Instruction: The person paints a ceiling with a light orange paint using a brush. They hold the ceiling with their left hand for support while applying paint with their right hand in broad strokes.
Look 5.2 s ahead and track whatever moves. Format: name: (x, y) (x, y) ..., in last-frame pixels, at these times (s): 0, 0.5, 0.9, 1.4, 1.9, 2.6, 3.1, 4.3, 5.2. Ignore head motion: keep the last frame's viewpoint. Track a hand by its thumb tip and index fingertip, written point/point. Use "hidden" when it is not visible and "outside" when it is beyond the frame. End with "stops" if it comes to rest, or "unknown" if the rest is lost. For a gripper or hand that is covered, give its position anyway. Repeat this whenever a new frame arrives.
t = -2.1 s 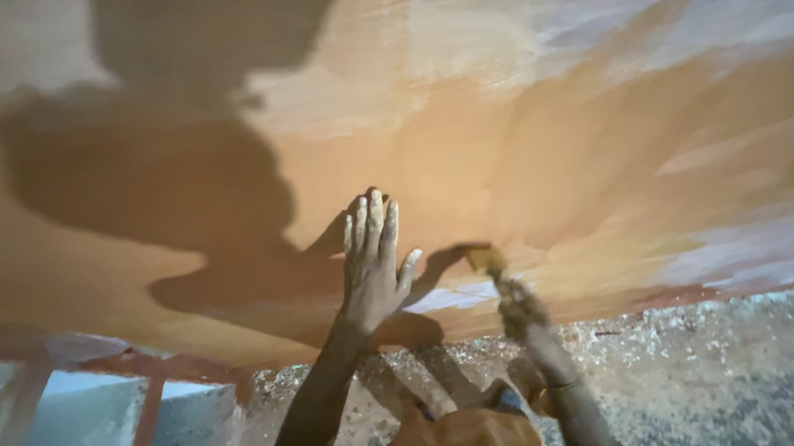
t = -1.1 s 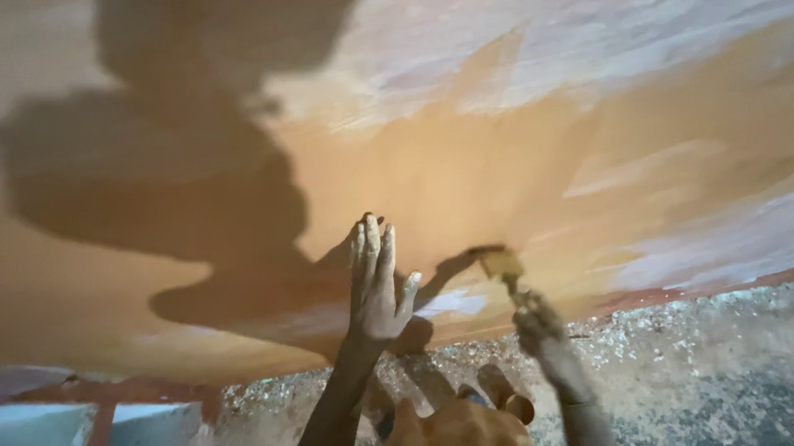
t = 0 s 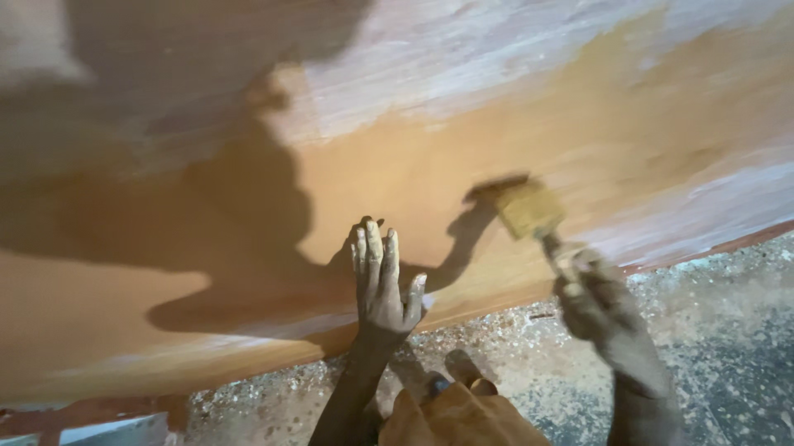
wide paintbrush: (537, 223) (516, 260) (566, 241) (617, 200) (635, 235) (423, 308) (600, 265) (475, 271) (415, 291)
left hand: (420, 276)/(389, 233) (442, 270)/(414, 226) (453, 273)/(427, 225) (463, 274)/(435, 226) (465, 275)/(439, 228) (402, 294)/(363, 257) (402, 296)/(365, 259) (309, 310)/(267, 274) (227, 337)/(184, 299)
right hand: (568, 290)/(562, 263) (527, 298)/(526, 271) (588, 286)/(576, 266) (622, 242)/(624, 224) (644, 275)/(650, 257) (455, 336)/(450, 327) (578, 297)/(589, 285) (471, 318)/(473, 313) (403, 332)/(415, 312)

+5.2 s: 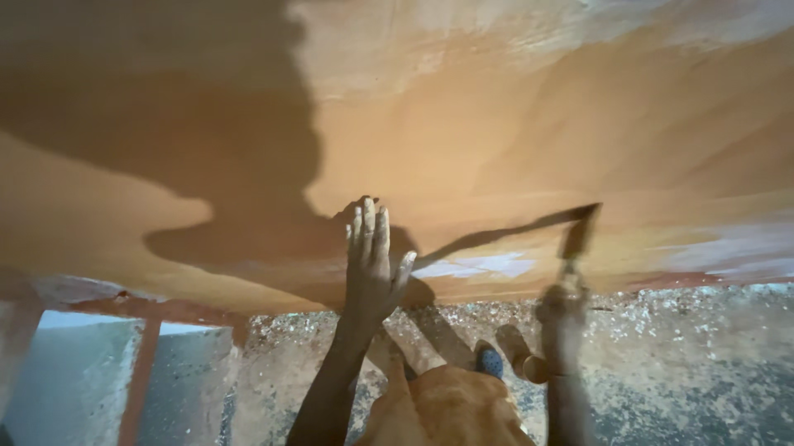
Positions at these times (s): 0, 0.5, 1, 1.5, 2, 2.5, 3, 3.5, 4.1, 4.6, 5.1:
wide paintbrush: (572, 248) (476, 265) (556, 246) (562, 242) (561, 235) (680, 223) (506, 242) (732, 208) (508, 276) (599, 163) (444, 290)
left hand: (411, 253)/(382, 209) (405, 255)/(376, 210) (435, 251)/(406, 208) (456, 253)/(431, 209) (456, 252)/(427, 208) (440, 245)/(410, 204) (442, 243)/(409, 202) (439, 241)/(407, 201) (443, 242)/(408, 201) (447, 248)/(414, 207) (432, 248)/(399, 210)
right hand: (554, 286)/(565, 269) (485, 303)/(484, 290) (540, 297)/(554, 279) (571, 298)/(573, 283) (528, 315)/(551, 286) (660, 281)/(676, 259) (520, 295)/(512, 284) (696, 276)/(723, 249) (521, 319)/(519, 298) (618, 271)/(615, 229) (460, 316)/(458, 291)

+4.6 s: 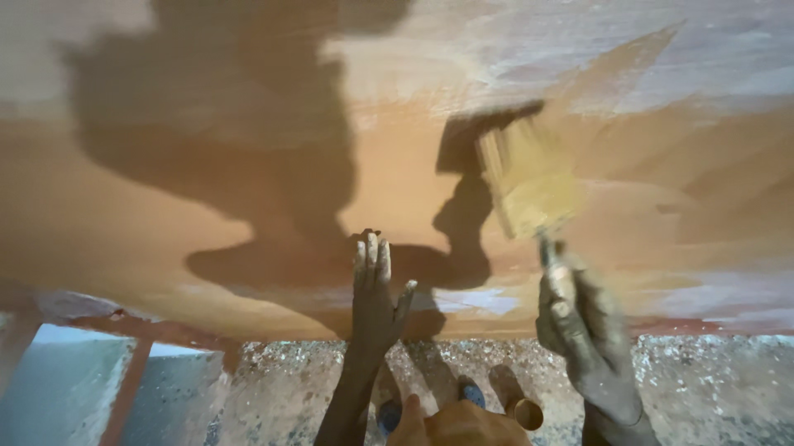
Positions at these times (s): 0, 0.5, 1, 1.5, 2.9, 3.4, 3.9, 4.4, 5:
wide paintbrush: (538, 208) (422, 323) (436, 237) (396, 326) (530, 287) (590, 229) (549, 308) (706, 190) (584, 309)
left hand: (412, 281)/(381, 241) (398, 281)/(368, 244) (388, 284)/(360, 247) (375, 287)/(346, 248) (463, 284)/(439, 239) (479, 286)/(455, 241) (500, 280)/(475, 237) (520, 274)/(492, 232) (519, 277)/(500, 237)
right hand: (556, 309)/(553, 269) (435, 350)/(435, 325) (488, 309)/(478, 276) (406, 336)/(407, 311) (548, 343)/(546, 317) (590, 293)/(597, 255) (549, 348)/(558, 324) (701, 295)/(707, 263) (593, 351)/(592, 328)

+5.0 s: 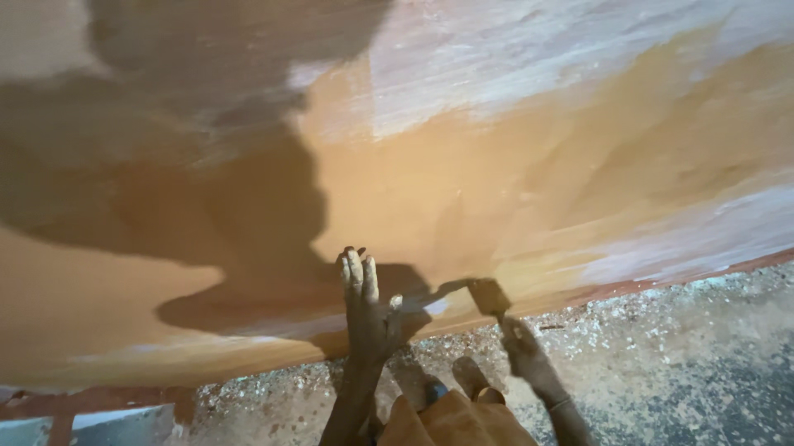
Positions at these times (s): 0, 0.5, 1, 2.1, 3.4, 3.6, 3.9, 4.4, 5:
wide paintbrush: (493, 302) (604, 200) (515, 315) (499, 323) (484, 244) (518, 205) (444, 286) (510, 251) (487, 303)
left hand: (396, 292)/(366, 255) (411, 295)/(380, 256) (412, 297)/(383, 258) (408, 300)/(379, 262) (399, 309)/(366, 270) (394, 309)/(360, 275) (375, 313)/(342, 281) (392, 307)/(360, 271) (393, 302)/(364, 265)
right hand: (505, 343)/(502, 320) (609, 293)/(615, 255) (517, 334)/(520, 313) (507, 349)/(508, 329) (525, 320)/(514, 289) (539, 313)/(540, 275) (462, 330)/(454, 325) (543, 309)/(533, 288) (499, 339)/(506, 319)

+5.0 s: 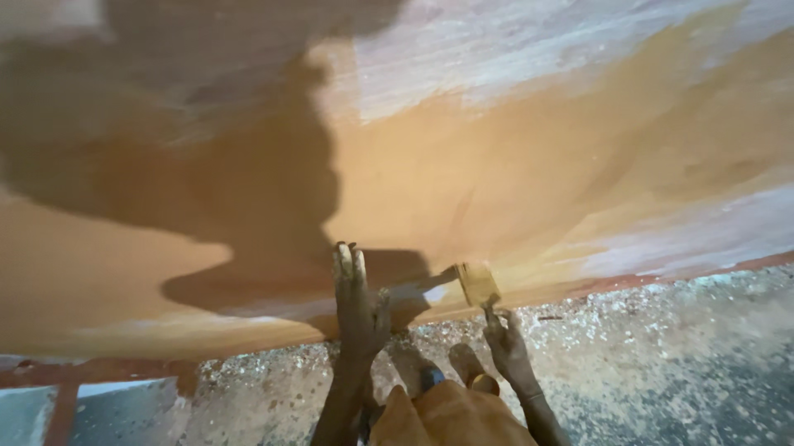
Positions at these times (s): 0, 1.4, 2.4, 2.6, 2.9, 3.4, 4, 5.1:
wide paintbrush: (481, 291) (506, 264) (467, 260) (397, 290) (654, 228) (428, 259) (713, 224) (328, 303)
left hand: (384, 288)/(355, 249) (383, 291)/(354, 252) (368, 292)/(341, 255) (359, 293)/(334, 257) (362, 290)/(336, 254) (367, 287)/(339, 252) (364, 292)/(334, 257) (219, 326)/(181, 291)
right hand: (491, 327)/(499, 308) (490, 316)/(490, 305) (469, 311)/(464, 311) (441, 333)/(435, 325) (641, 300)/(641, 268) (462, 315)/(442, 307) (668, 277)/(669, 255) (331, 348)/(337, 331)

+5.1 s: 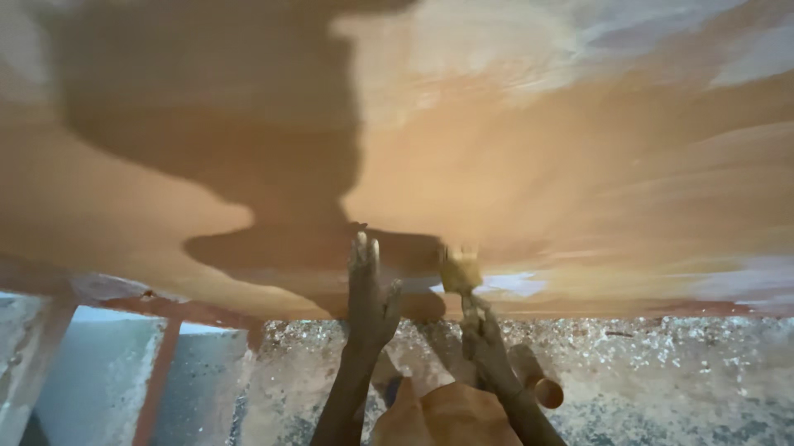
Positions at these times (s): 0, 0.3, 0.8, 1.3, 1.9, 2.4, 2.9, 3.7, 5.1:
wide paintbrush: (463, 278) (451, 278) (439, 250) (414, 270) (403, 241) (395, 305) (421, 230) (398, 244) (330, 285)
left hand: (398, 279)/(371, 240) (370, 273)/(342, 232) (363, 270)/(336, 230) (359, 280)/(335, 240) (338, 287)/(328, 268) (342, 289)/(317, 251) (341, 287)/(319, 248) (331, 282)/(311, 247) (292, 280)/(283, 271)
right hand: (466, 321)/(468, 307) (459, 314)/(459, 290) (439, 300)/(442, 273) (428, 322)/(428, 296) (404, 294)/(409, 272) (396, 331)/(394, 308) (420, 298)/(426, 268) (414, 315)/(419, 280) (341, 319)/(345, 298)

